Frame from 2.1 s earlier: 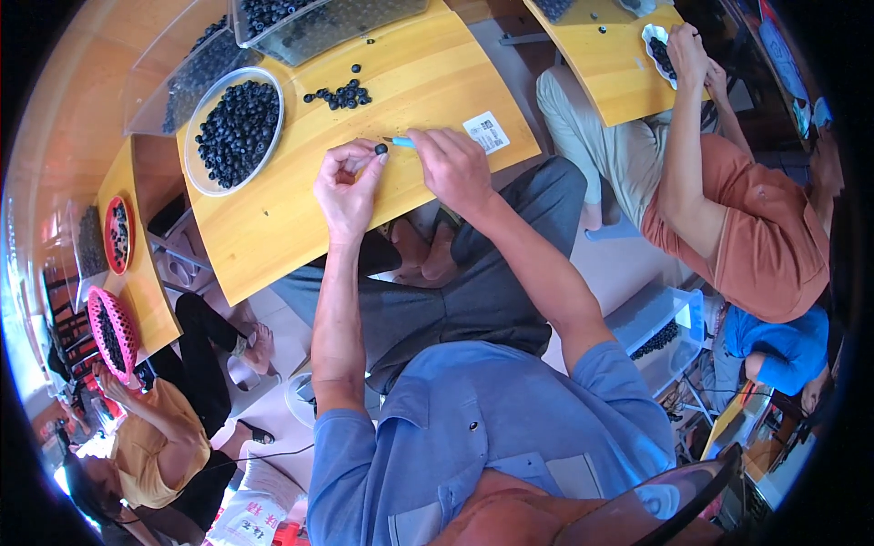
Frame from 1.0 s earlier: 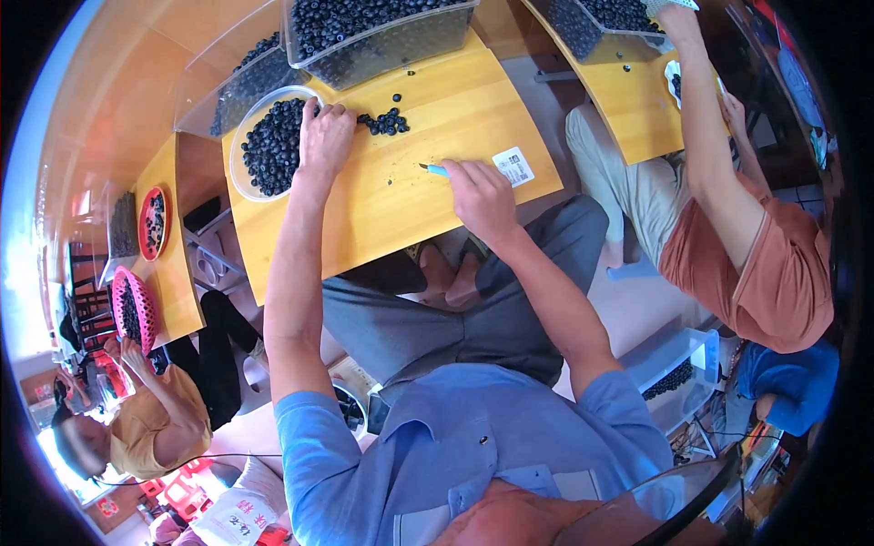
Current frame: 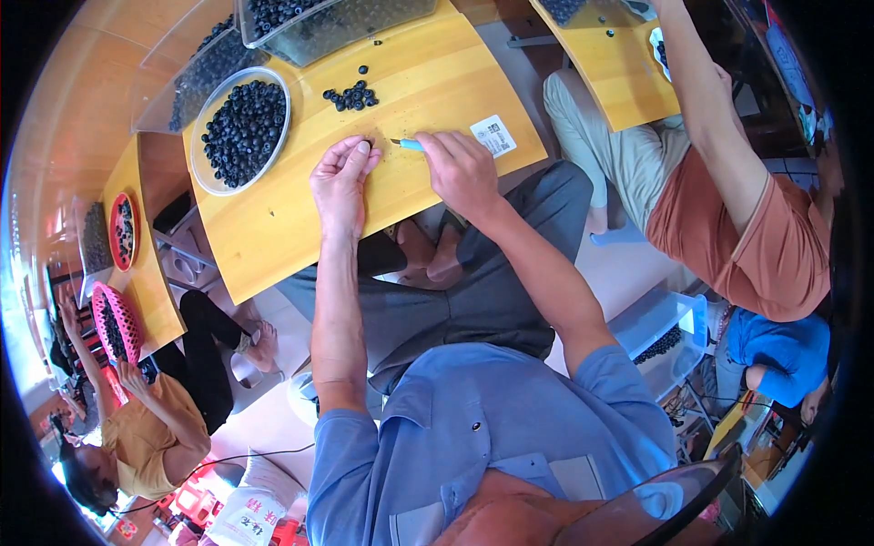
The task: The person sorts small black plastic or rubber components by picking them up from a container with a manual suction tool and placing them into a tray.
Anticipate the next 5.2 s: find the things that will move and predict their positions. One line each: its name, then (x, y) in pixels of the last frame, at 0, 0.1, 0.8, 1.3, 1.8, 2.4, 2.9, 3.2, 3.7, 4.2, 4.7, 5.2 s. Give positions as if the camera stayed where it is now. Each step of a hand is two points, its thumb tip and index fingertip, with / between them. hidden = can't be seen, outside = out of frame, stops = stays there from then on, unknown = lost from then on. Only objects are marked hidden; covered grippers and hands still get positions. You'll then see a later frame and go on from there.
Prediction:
small black round component: (367, 142) (366, 142) (369, 147) (383, 150) (386, 151) (336, 150) hidden hidden hidden hidden hidden hidden
small black round component: hidden hidden hidden hidden hidden hidden hidden hidden (353, 130) (363, 147) (386, 148) (388, 149)
left hand: (362, 145)/(360, 137) (362, 145)/(360, 137) (370, 151)/(363, 142) (385, 158)/(371, 142) (388, 160)/(371, 140) (329, 154)/(321, 147) (307, 100)/(315, 82) (324, 97)/(330, 93) (354, 133)/(349, 128) (367, 150)/(360, 143) (391, 154)/(375, 134) (390, 156)/(374, 136)

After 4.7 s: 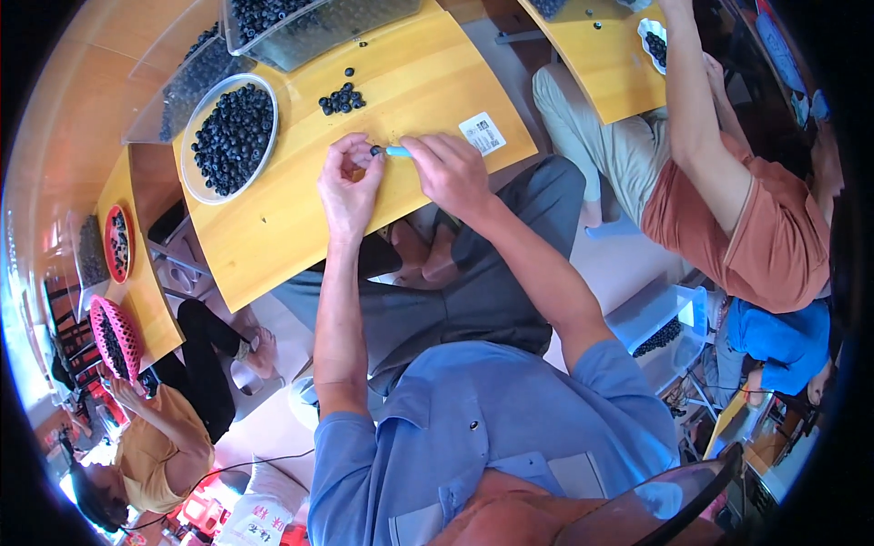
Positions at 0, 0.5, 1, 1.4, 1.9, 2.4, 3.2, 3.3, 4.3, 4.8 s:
small black round component: hidden hidden hidden hidden (324, 123) (323, 126) (371, 149) (373, 149) (362, 152) hidden
left hand: (381, 156)/(364, 136) (380, 158)/(362, 138) (259, 150)/(250, 143) (315, 124)/(316, 104) (322, 128)/(321, 115) (323, 132)/(315, 124) (371, 153)/(362, 147) (375, 155)/(365, 149) (366, 158)/(356, 150) (247, 124)/(238, 106)

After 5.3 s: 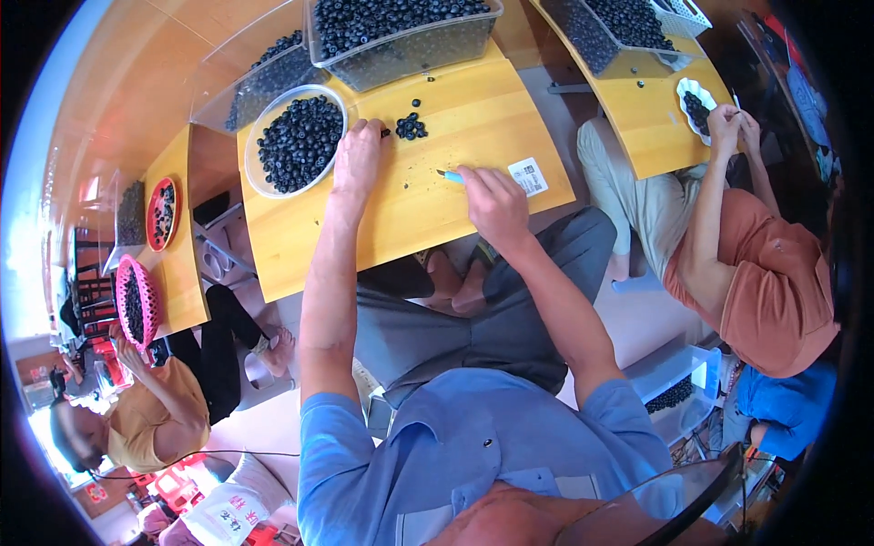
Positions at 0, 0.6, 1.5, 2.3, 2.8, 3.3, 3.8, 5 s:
small black round component: (385, 132) (412, 165) (428, 179) (410, 176) hidden hidden hidden hidden
small black round component: hidden hidden hidden hidden hidden (394, 142) (401, 147) (430, 178)
left hand: (386, 135)/(383, 127) (413, 173)/(408, 159) (430, 185)/(422, 168) (410, 186)/(400, 170) (366, 134)/(366, 120) (395, 148)/(390, 134) (405, 152)/(395, 145) (431, 184)/(421, 177)

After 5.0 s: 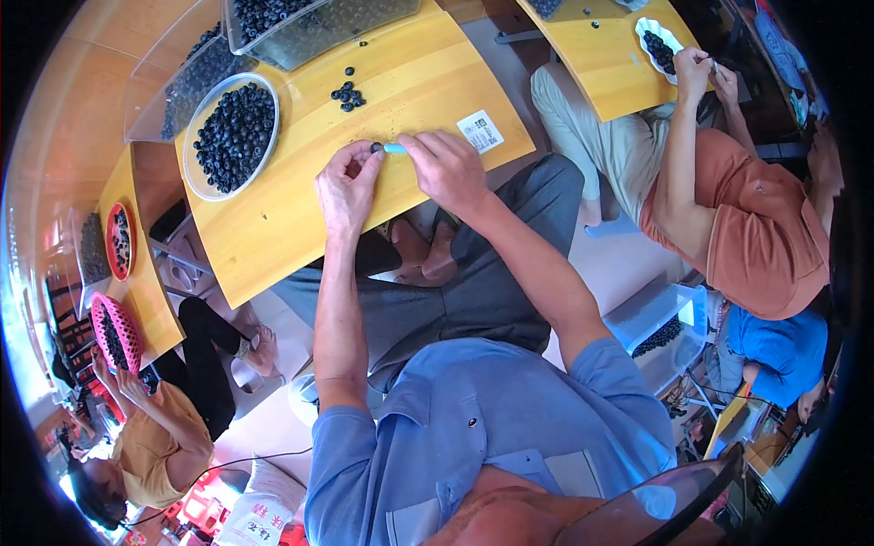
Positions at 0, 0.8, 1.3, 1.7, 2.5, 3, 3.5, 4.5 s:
small black round component: hidden hidden hidden (345, 120) (346, 127) (358, 134) (375, 146) hidden
left hand: (378, 154)/(368, 148) (236, 150)/(224, 140) (345, 116)/(342, 103) (345, 123)/(338, 118) (347, 131)/(338, 122) (359, 147)/(351, 140) (378, 152)/(368, 146) (233, 144)/(220, 137)

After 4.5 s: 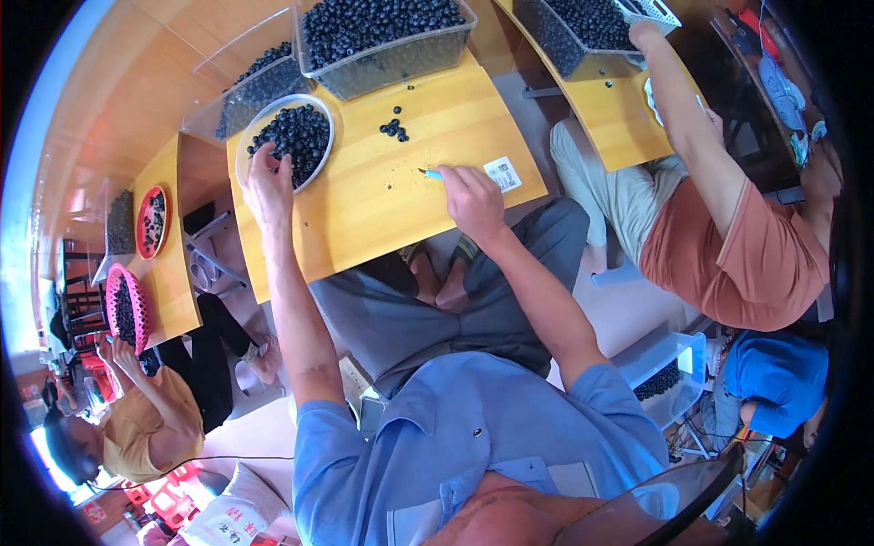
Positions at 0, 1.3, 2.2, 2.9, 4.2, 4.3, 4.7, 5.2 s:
small black round component: hidden (385, 164) (415, 185) (416, 187) hidden hidden hidden hidden
left hand: (287, 153)/(277, 145) (385, 166)/(382, 159) (417, 190)/(412, 178) (417, 192)/(404, 169) (404, 146)/(395, 138) (401, 148)/(393, 139) (421, 135)/(421, 124) (420, 135)/(419, 127)

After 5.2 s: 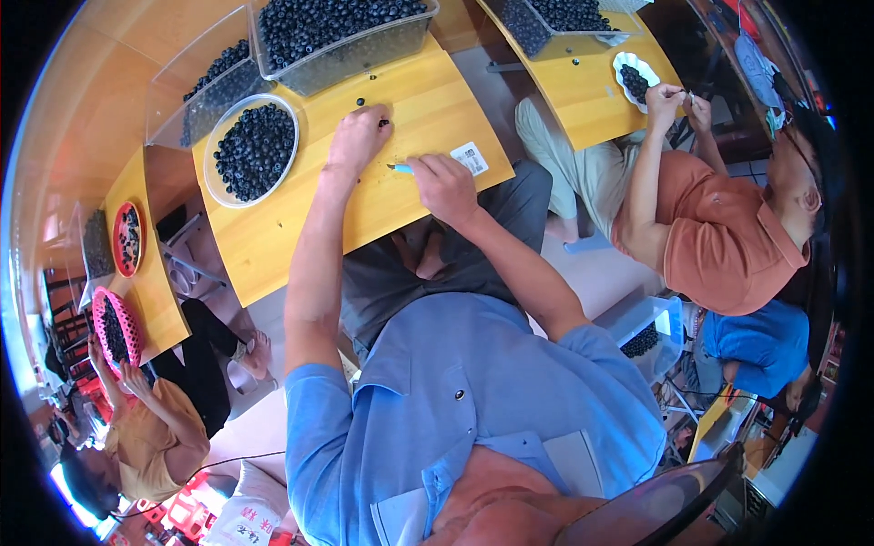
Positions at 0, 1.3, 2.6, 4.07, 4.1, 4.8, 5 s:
small black round component: (384, 123) (380, 167) (378, 170) (386, 169) (384, 169) hidden hidden
left hand: (386, 124)/(384, 116) (384, 171)/(379, 164) (382, 174)/(376, 168) (387, 174)/(379, 167) (386, 173)/(378, 167) (337, 129)/(333, 118) (357, 129)/(349, 120)

